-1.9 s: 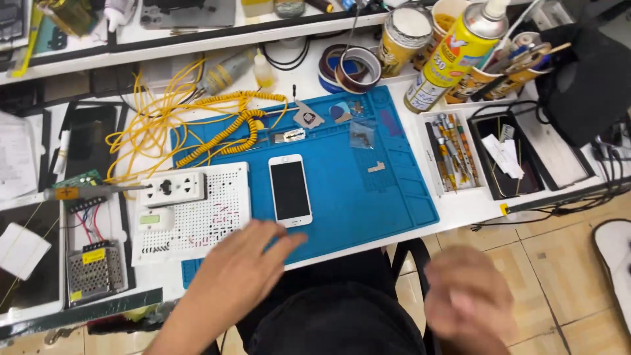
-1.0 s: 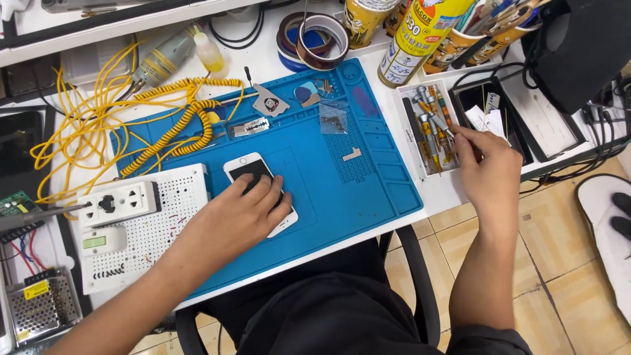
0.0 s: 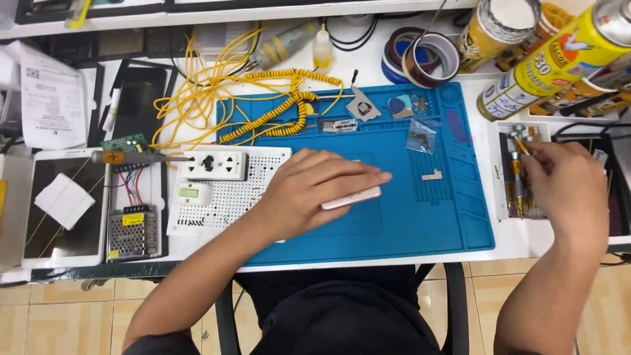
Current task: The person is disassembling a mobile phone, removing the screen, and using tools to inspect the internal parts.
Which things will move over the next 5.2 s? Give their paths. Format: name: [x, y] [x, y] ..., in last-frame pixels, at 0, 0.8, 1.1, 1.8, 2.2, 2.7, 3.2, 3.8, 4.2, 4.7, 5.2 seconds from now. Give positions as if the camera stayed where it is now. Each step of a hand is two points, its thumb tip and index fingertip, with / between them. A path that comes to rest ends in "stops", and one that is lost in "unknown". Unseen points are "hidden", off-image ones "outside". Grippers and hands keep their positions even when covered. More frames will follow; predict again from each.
rose-gold iPhone with white front: [350, 198] [336, 147] [392, 171] [366, 212] [369, 222] [353, 200] [343, 219] [333, 221] [337, 214] stops
orange and gray precision screwdriver: [523, 151] [411, 177] [490, 187] [456, 284] [418, 282] [541, 154] [513, 165] stops
steel razor blade: [340, 125] [340, 125] [340, 125] [340, 125] [340, 125] [340, 125] [340, 128] [354, 116] [367, 153] [348, 189] [346, 192]
left hand: [360, 198]/[381, 178] [312, 135]/[314, 107] [353, 181]/[348, 162] [351, 187]/[362, 177] [396, 245]/[357, 173] [345, 188]/[352, 164] [311, 189]/[360, 183] [302, 193]/[351, 183] [317, 192]/[361, 184] [324, 202]/[359, 194] [323, 204]/[359, 193]
right hand: [529, 161]/[531, 144] [379, 197]/[398, 159] [406, 176]/[468, 140] [369, 251]/[410, 233] [380, 245]/[390, 221] [548, 161]/[560, 147] [348, 128]/[347, 117] [361, 120]/[353, 110] [369, 155]/[366, 150] [355, 195]/[349, 185] [355, 198]/[351, 186]

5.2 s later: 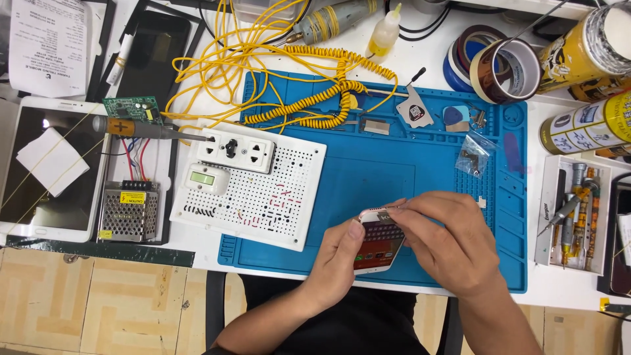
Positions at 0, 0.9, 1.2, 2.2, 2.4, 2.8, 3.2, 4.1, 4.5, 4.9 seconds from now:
rose-gold iPhone with white front: [378, 241] [379, 244] [379, 244] [385, 242] [386, 246] [394, 250] [386, 257] [395, 259] [396, 253] [397, 251]
steel razor blade: [385, 215] [388, 222] [389, 224] [400, 226] [402, 232] [410, 249] [396, 262] [406, 266] [412, 252] [406, 252]
left hand: [358, 225]/[395, 214] [359, 230]/[396, 217] [360, 232]/[398, 217] [417, 261]/[408, 216] [419, 267]/[405, 223] [425, 261]/[409, 234] [417, 258]/[391, 237] [422, 249]/[395, 245] [419, 252]/[396, 241] [423, 253]/[395, 236]
right hand: [397, 227]/[397, 212] [400, 230]/[397, 216] [404, 228]/[399, 218] [412, 230]/[409, 220] [410, 234]/[410, 224] [420, 249]/[422, 243] [410, 261]/[410, 256] [414, 265]/[415, 256] [431, 256]/[422, 243] [426, 255]/[417, 243]

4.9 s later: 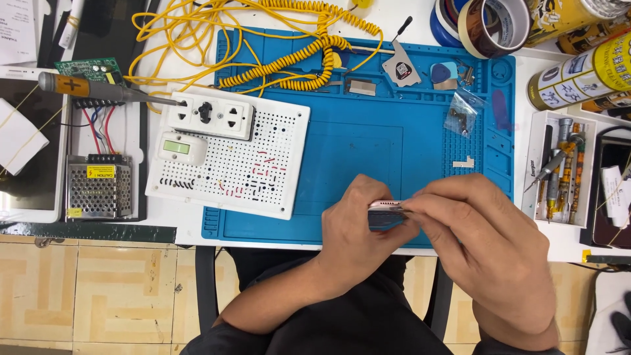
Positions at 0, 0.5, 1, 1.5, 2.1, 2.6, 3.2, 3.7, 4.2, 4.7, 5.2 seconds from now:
steel razor blade: [397, 209] [393, 210] [398, 217] [399, 226] [396, 225] [393, 213] [390, 215] [398, 209] [384, 215] [397, 216] [391, 226]
left hand: [414, 214]/[386, 198] [417, 213]/[384, 198] [416, 210]/[388, 203] [416, 212]/[387, 206] [411, 211]/[386, 207] [411, 208]/[385, 203] [411, 210]/[385, 201] [414, 211]/[389, 195] [409, 207]/[382, 195] [418, 219]/[389, 195] [416, 232]/[387, 202]
right hand: [418, 211]/[409, 199] [412, 213]/[404, 201] [418, 214]/[408, 208] [408, 224]/[411, 219] [413, 228]/[405, 218] [409, 222]/[401, 207] [413, 221]/[400, 207] [417, 214]/[408, 199] [406, 226]/[395, 204] [413, 212]/[406, 207] [408, 226]/[405, 220]

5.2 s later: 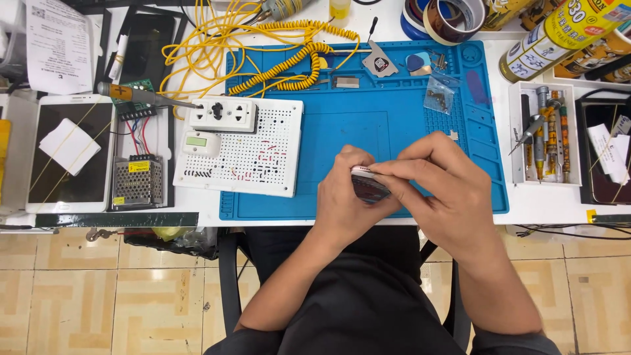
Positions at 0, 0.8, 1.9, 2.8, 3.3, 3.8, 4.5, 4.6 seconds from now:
rose-gold iPhone with white front: [371, 184] [361, 190] [363, 195] [379, 201] [381, 198] [379, 192] stops
steel razor blade: [367, 171] [361, 185] [364, 191] [382, 74] [352, 83] stops
left hand: [403, 192]/[371, 164] [398, 194]/[348, 191] [398, 198]/[354, 197] [403, 195]/[368, 201] [404, 194]/[375, 197] [403, 194]/[388, 188] stops
right hand: [383, 172]/[379, 166] [377, 190]/[370, 180] [377, 197]/[369, 186] [384, 81]/[384, 72] [359, 68]/[358, 68] [417, 189]/[422, 197] [428, 200]/[426, 205] [408, 191]/[420, 206]

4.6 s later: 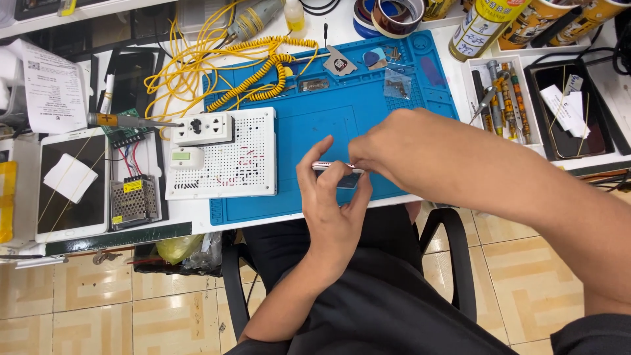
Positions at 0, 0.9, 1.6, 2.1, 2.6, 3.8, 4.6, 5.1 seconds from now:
blue plastic opening pick: [372, 58] [372, 58] [372, 58] [372, 58] hidden [375, 165] stops
right hand: [367, 168]/[382, 179] [371, 165]/[361, 161] [370, 170]/[359, 164] [412, 98]/[398, 94] [367, 61]/[375, 50] [377, 165]/[376, 156] [378, 167]/[378, 161] [376, 169]/[375, 162]

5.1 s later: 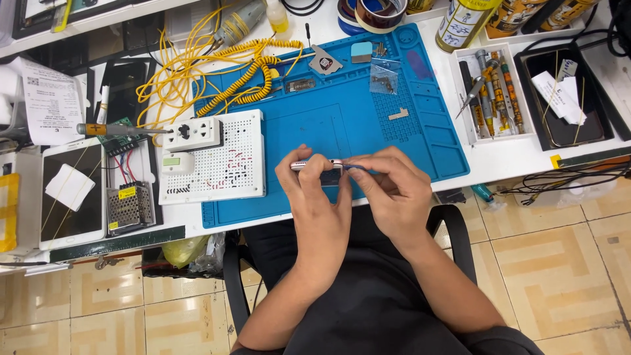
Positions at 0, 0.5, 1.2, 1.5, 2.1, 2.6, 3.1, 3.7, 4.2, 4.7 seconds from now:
rose-gold iPhone with white front: [319, 170] [319, 170] [320, 171] [320, 171] [324, 166] [323, 167] [322, 166] [322, 165] stops
blue plastic opening pick: [351, 167] [350, 168] [352, 169] [356, 169] [362, 164] [360, 166] [358, 167] [357, 164] [374, 152] [357, 156]
left hand: [342, 177]/[330, 167] [343, 177]/[330, 167] [345, 178]/[333, 169] [345, 177]/[335, 172] [349, 173]/[336, 167] [347, 174]/[335, 166] [348, 175]/[335, 166] [345, 173]/[333, 163] [349, 165]/[333, 159] [347, 167]/[333, 156]
right hand: [354, 168]/[353, 161] [354, 169]/[353, 163] [355, 171]/[353, 166] [356, 168]/[352, 163] [358, 168]/[358, 159] [357, 171]/[358, 160] [357, 169]/[356, 161] [358, 167]/[358, 161] [372, 159]/[372, 154] [358, 161]/[359, 156]

